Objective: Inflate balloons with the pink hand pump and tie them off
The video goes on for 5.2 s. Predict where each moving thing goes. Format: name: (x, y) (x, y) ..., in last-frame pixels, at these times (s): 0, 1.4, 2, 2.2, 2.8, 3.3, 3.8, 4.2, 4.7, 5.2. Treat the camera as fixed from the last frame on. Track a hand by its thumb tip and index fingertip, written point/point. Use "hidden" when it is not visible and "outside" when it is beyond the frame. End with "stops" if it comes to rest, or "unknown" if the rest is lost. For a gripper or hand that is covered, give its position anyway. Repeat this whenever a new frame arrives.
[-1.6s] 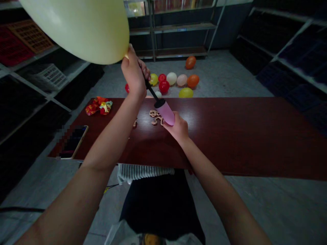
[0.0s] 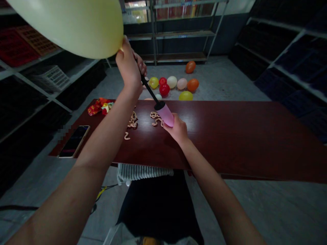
large pale yellow balloon: (72, 20) outside (109, 41) (90, 43) outside outside (85, 47) (23, 70) outside (130, 7)
pink hand pump: (163, 112) (152, 120) (166, 111) (160, 113) (147, 123) (163, 113) (158, 113) (151, 121) (156, 118) (171, 110)
left hand: (123, 39)/(131, 58) (72, 55)/(85, 69) (149, 67)/(154, 83) (132, 73)/(141, 89) (70, 79)/(78, 89) (120, 26)/(129, 50) (133, 77)/(139, 88) (91, 80)/(98, 90) (70, 36)/(90, 60) (161, 58)/(162, 77)
right hand: (163, 123)/(169, 116) (159, 128)/(162, 117) (164, 123)/(170, 116) (162, 125)/(167, 115) (157, 130)/(159, 119) (162, 124)/(167, 117) (161, 124)/(166, 116) (159, 128)/(161, 118) (161, 126)/(164, 117) (165, 121)/(171, 115)

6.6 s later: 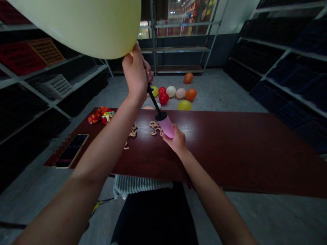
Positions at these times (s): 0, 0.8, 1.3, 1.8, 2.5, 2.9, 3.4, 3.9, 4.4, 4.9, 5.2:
large pale yellow balloon: (83, 20) (71, 82) outside (86, 41) (76, 81) (24, 89) (82, 36) (95, 80) (34, 99) (67, 79) (114, 78)
pink hand pump: (165, 123) (153, 129) (150, 131) (164, 123) (154, 128) (149, 133) (162, 124) (158, 125) (150, 133) (158, 126) (165, 121)
left hand: (134, 44)/(140, 64) (117, 94)/(123, 102) (78, 82)/(88, 94) (136, 64)/(141, 81) (122, 91)/(128, 107) (89, 91)/(94, 104) (134, 72)/(138, 89) (134, 92)/(137, 104) (92, 101)/(96, 108) (100, 77)/(110, 90) (143, 85)/(148, 97)
right hand: (162, 133)/(168, 126) (158, 137)/(161, 126) (158, 138)/(160, 129) (164, 133)/(169, 127) (158, 137)/(161, 127) (157, 140)/(158, 131) (162, 134)/(166, 127) (160, 135)/(163, 125) (157, 140)/(160, 131) (162, 135)/(166, 127) (164, 132)/(170, 126)

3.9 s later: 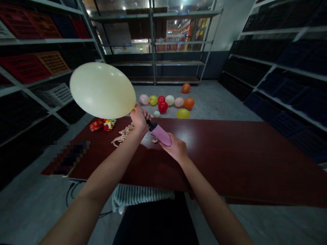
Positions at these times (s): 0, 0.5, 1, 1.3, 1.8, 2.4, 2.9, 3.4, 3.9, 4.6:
large pale yellow balloon: (103, 91) (44, 107) (78, 90) (121, 89) (81, 94) (28, 110) (76, 73) (98, 92) (41, 114) (83, 52)
pink hand pump: (159, 133) (151, 141) (160, 134) (167, 129) (157, 136) (149, 142) (162, 134) (158, 133) (151, 142) (165, 132)
left hand: (137, 102)/(140, 112) (97, 110)/(100, 116) (108, 88)/(116, 100) (146, 95)/(151, 106) (125, 106)/(132, 116) (92, 111)/(93, 119) (125, 92)/(132, 104) (134, 105)/(138, 116) (95, 114)/(98, 120) (136, 75)/(141, 90)
right hand: (161, 143)/(164, 133) (158, 148)/(161, 138) (163, 143)/(167, 134) (165, 139)/(171, 133) (160, 143)/(164, 134) (159, 147)/(160, 139) (164, 142)/(167, 135) (162, 142)/(166, 134) (159, 147)/(161, 138) (164, 141)/(169, 134)

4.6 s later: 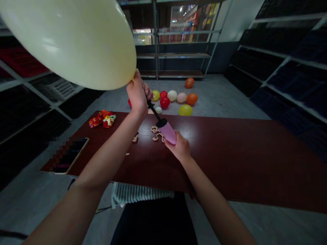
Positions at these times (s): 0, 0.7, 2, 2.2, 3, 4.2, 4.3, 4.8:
large pale yellow balloon: (72, 37) (78, 96) (109, 80) (95, 94) hidden (47, 98) (36, 98) (47, 90)
pink hand pump: (166, 130) (156, 134) (163, 130) (159, 132) (160, 135) (154, 136) (153, 137) (159, 134)
left hand: (136, 66)/(141, 84) (122, 99)/(128, 112) (145, 97)/(146, 110) (132, 99)/(136, 112) unknown
right hand: (165, 139)/(170, 132) (160, 143)/(164, 131) (165, 139)/(168, 132) (162, 141)/(165, 131) (162, 143)/(165, 133) (160, 144)/(163, 134) (160, 145)/(163, 135) (164, 140)/(167, 131)

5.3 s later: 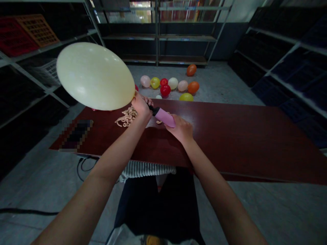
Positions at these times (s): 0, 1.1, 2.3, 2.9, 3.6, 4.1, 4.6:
large pale yellow balloon: (96, 76) (60, 38) (33, 86) (97, 65) (50, 80) (43, 60) (97, 47)
pink hand pump: (162, 116) (166, 115) (155, 120) (165, 114) (154, 121) (159, 117) (169, 112)
left hand: (137, 91)/(139, 99) (127, 74)/(134, 87) (94, 86)/(99, 94) (142, 86)/(146, 97) (112, 93)/(112, 101) (99, 79)/(103, 85) (150, 79)/(153, 91)

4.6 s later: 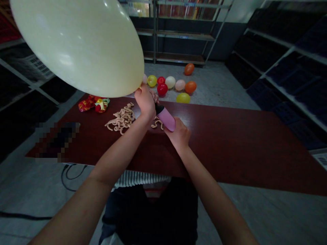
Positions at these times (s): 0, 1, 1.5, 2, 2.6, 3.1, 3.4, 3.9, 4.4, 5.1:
large pale yellow balloon: (80, 41) outside (90, 66) (60, 75) outside (70, 66) (62, 68) outside (11, 49) (48, 72)
pink hand pump: (165, 116) (148, 126) (161, 118) (153, 122) (151, 124) (159, 118) (154, 120) (149, 127) (156, 121) (155, 120)
left hand: (144, 81)/(147, 94) (85, 83)/(86, 92) (135, 84)/(139, 95) (118, 92)/(120, 101) (89, 87)/(88, 95) (132, 86)/(134, 97) (129, 91)/(131, 102) (79, 93)/(82, 104) (102, 80)/(107, 91) (123, 91)/(125, 101)
right hand: (166, 126)/(171, 120) (160, 131)/(159, 124) (167, 127)/(168, 120) (160, 129)/(162, 119) (161, 130)/(161, 122) (165, 127)/(168, 119) (162, 127)/(164, 118) (159, 132)/(161, 123) (163, 128)/(165, 119) (161, 128)/(163, 118)

